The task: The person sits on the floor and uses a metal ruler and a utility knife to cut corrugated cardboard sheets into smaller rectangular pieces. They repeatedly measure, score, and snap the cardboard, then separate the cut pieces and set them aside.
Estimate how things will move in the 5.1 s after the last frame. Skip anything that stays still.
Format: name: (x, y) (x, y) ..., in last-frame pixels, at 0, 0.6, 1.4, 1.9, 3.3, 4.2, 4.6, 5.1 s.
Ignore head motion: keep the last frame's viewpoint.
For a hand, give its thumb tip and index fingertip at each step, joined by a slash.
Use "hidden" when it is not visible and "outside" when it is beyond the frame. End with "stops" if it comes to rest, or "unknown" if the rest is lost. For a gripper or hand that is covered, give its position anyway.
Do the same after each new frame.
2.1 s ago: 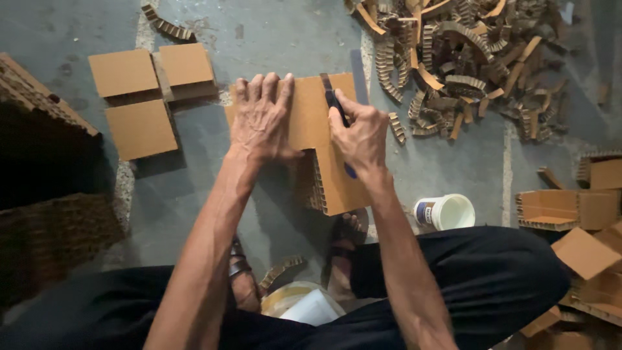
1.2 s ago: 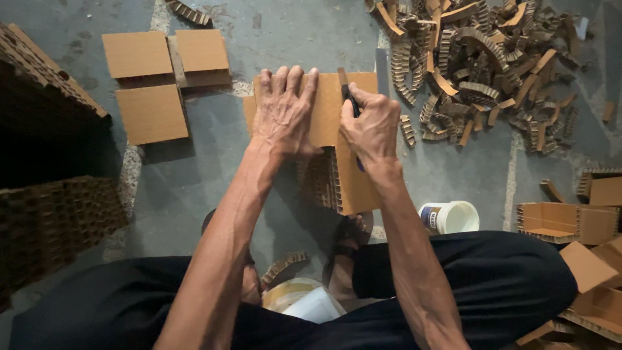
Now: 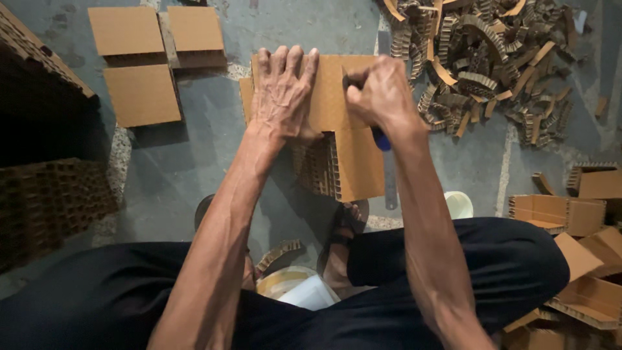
utility knife: (356, 97) (372, 197) (368, 262) (381, 215) (369, 224) (369, 219) (363, 225) (360, 226)
metal ruler: (390, 160) (401, 108) stops
right hand: (358, 88)/(350, 76) (363, 191)/(363, 173) (367, 261)/(369, 238) (371, 208)/(377, 185) (362, 217)/(368, 198) (364, 210)/(371, 188) (356, 215)/(362, 196) (353, 213)/(359, 194)

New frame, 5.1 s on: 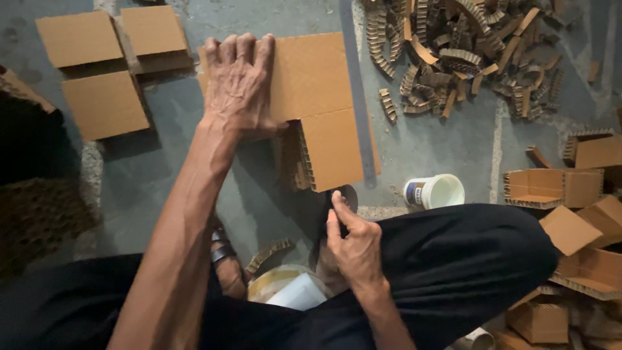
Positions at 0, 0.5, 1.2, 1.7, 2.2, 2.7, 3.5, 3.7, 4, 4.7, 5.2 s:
utility knife: (340, 224) (342, 225) (312, 100) (305, 79) (305, 72) (320, 137) (391, 207) (403, 211) (373, 204) (344, 112) (341, 103)
metal ruler: (358, 97) (358, 97) (358, 97) (358, 97) (358, 97) (358, 97) (373, 137) (390, 112) (369, 115) (371, 83) (361, 67)
L-shaped cardboard sheet: (295, 96) (297, 95) (292, 100) (289, 99) (288, 97) (290, 98) (305, 109) (307, 110) (303, 122) (296, 127) (296, 124)
left hand: (285, 126)/(265, 33) (284, 126)/(266, 33) (284, 131)/(262, 35) (278, 124)/(260, 33) (281, 125)/(256, 29) (287, 134)/(258, 29) (302, 144)/(263, 32) (331, 154)/(239, 80) (322, 187)/(242, 131) (316, 235)/(302, 143) (325, 234)/(303, 141)
right hand: (332, 211)/(336, 190) (332, 216)/(337, 194) (306, 99)/(315, 71) (299, 75)/(302, 51) (303, 65)/(299, 58) (315, 133)/(313, 112) (371, 194)/(376, 185) (377, 198)/(381, 186) (352, 193)/(354, 182) (341, 104)/(349, 81) (336, 97)/(334, 86)

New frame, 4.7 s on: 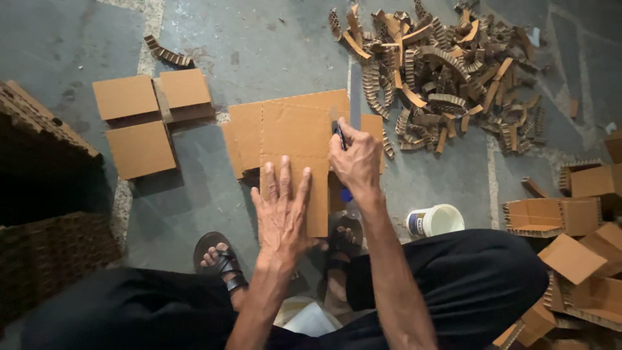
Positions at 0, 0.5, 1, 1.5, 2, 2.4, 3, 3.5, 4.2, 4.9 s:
utility knife: (340, 142) (338, 135) (343, 167) (371, 183) (360, 201) (357, 202) (356, 200) (357, 201) (356, 200) (360, 166)
metal ruler: (356, 117) (345, 106) (342, 118) (345, 136) (339, 146) (338, 145) stops
left hand: (322, 248)/(307, 168) (330, 247)/(308, 166) (333, 242)/(307, 168) (327, 196)/(301, 139) (327, 170)/(307, 102) (326, 172)/(308, 101) (324, 172)/(317, 106) (326, 172)/(322, 110) stops
right hand: (337, 136)/(343, 118) (333, 130)/(332, 123) (337, 158)/(334, 146) (357, 179)/(369, 168) (345, 197)/(349, 187) (341, 197)/(344, 188) (341, 196)/(343, 186) (342, 196)/(344, 187) (342, 196)/(343, 187) (357, 165)/(361, 148)

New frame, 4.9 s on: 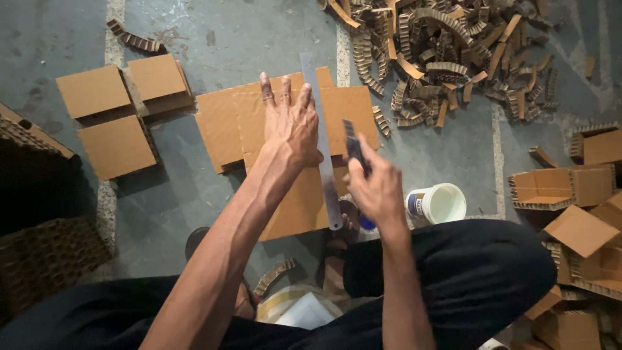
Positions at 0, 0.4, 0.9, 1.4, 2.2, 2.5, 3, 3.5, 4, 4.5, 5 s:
utility knife: (357, 158) (336, 123) (346, 169) (379, 191) (342, 128) (340, 125) (345, 133) (351, 166) (341, 132) (328, 127) (337, 171)
metal ruler: (322, 141) (323, 142) (322, 140) (345, 129) (365, 102) (363, 98) (364, 90) (364, 114) (363, 99) (365, 100) (365, 121)
left hand: (316, 165)/(307, 96) (319, 153)/(310, 97) (316, 158)/(308, 92) (334, 188)/(303, 125) (324, 250)/(307, 168) (328, 252)/(307, 166) (332, 251)/(307, 166) stops
right hand: (352, 158)/(357, 138) (331, 120)/(335, 99) (345, 167)/(341, 150) (356, 185)/(371, 179) (339, 125)/(342, 105) (336, 122)/(339, 102) (341, 122)/(334, 111) (345, 158)/(341, 141) (339, 131)/(342, 108) (324, 122)/(330, 101) (330, 156)/(328, 146)

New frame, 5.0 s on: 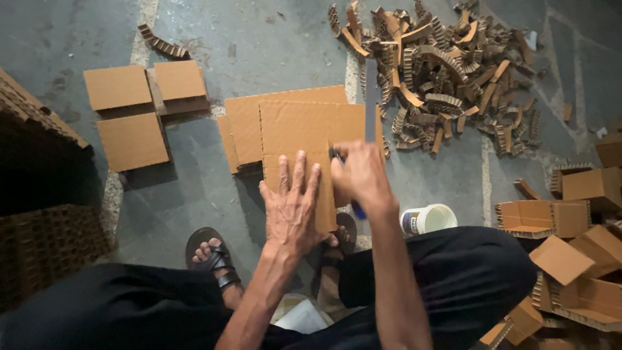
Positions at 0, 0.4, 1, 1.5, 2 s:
utility knife: (342, 170) (373, 176) (361, 199) (387, 196) (361, 158)
metal ruler: (370, 126) (370, 129) (333, 128) (365, 197) (358, 198)
L-shaped cardboard sheet: (307, 151) (309, 151) (251, 126) (279, 148) (242, 167)
left hand: (334, 244)/(316, 163) (303, 190)/(253, 174) (245, 187)/(243, 179) (220, 175)/(144, 162) (225, 178)/(216, 163)
right hand: (337, 156)/(335, 148) (359, 176)/(381, 154) (341, 185)/(343, 169) (360, 197)/(355, 173) (354, 159)/(364, 134)

